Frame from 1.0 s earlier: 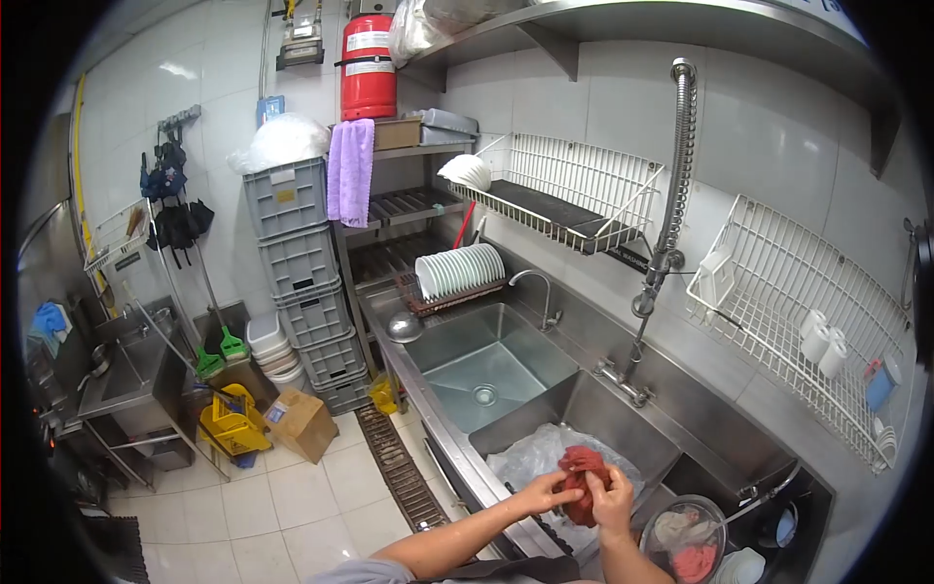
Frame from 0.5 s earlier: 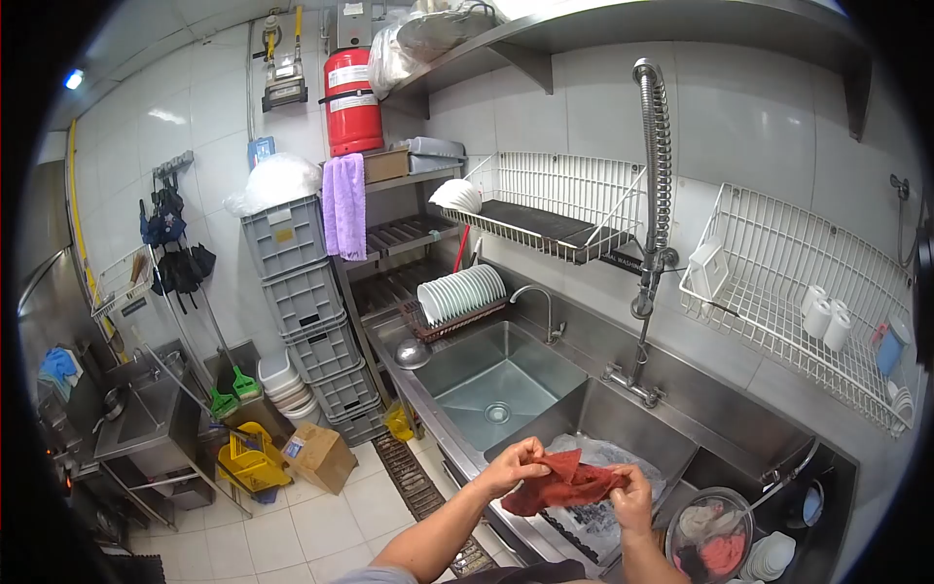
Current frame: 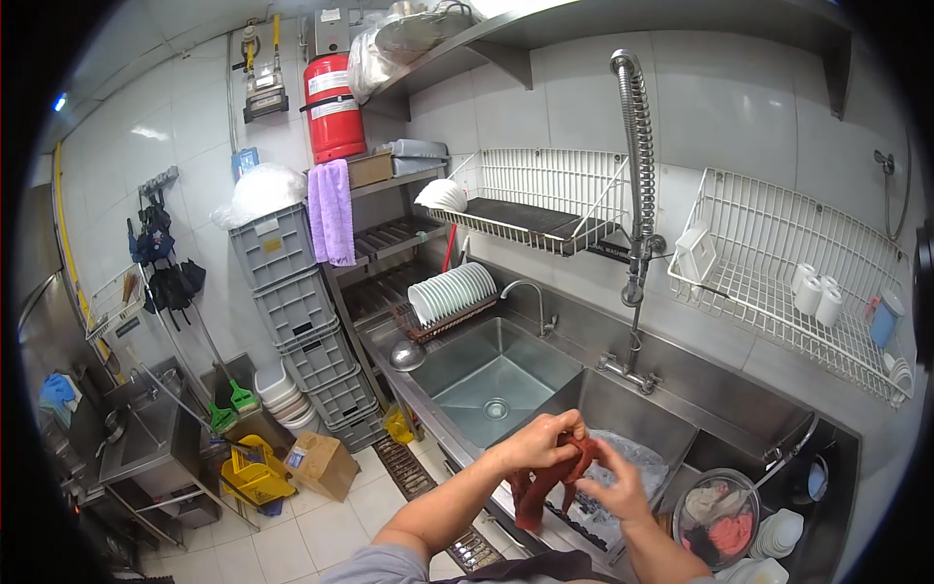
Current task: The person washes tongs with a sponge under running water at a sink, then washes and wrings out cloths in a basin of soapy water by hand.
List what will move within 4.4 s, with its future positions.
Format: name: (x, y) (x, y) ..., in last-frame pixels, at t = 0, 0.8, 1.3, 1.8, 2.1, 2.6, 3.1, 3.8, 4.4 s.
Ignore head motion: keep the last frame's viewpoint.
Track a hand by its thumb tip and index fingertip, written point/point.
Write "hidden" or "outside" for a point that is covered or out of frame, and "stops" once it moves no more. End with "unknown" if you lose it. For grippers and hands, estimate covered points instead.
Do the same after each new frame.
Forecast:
red cloth: (552, 474) (622, 425) (618, 518) (628, 531) (656, 534) (687, 542) (656, 553) (704, 530) (706, 531)
left hand: (574, 448)/(574, 432) (547, 390)/(567, 385) (597, 496)/(634, 491) (639, 515)/(679, 510) (628, 525)/(673, 516) (637, 520)/(679, 515) (638, 511)/(675, 508) (656, 460)/(679, 463) (710, 541)/(713, 530)
right hand: (585, 481)/(596, 451) (716, 403)/(699, 393) (673, 488)/(654, 477) (658, 511)/(644, 504) (661, 513)/(650, 505) (667, 514)/(656, 507) (673, 514)/(662, 507) (749, 513)/(741, 505) (740, 541)/(738, 541)

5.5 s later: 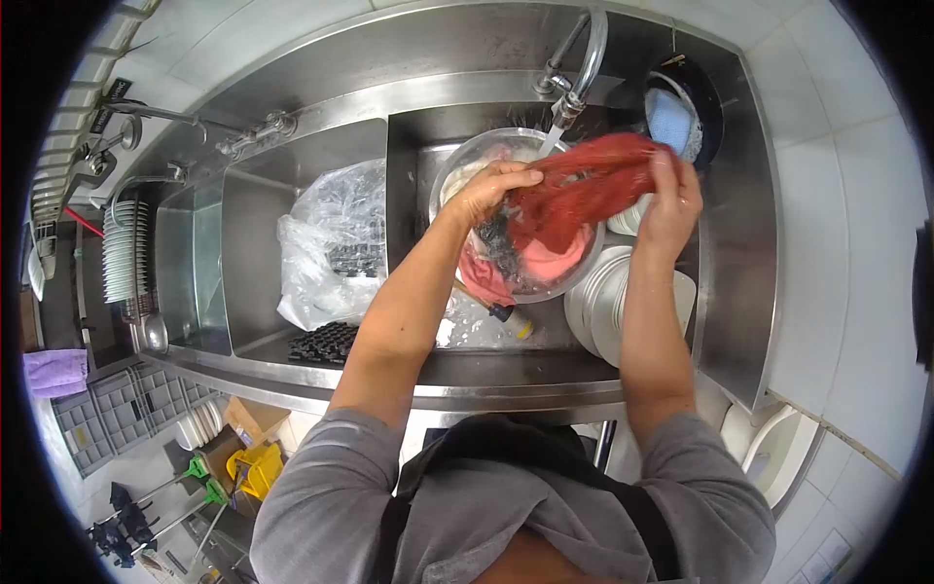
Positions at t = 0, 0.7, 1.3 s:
red cloth: (581, 187) (546, 203) (501, 238)
left hand: (532, 179)/(538, 181) (516, 224)/(511, 218) (507, 150)/(500, 166)
right hand: (628, 161)/(618, 159) (565, 189)/(570, 192) (503, 192)/(507, 178)

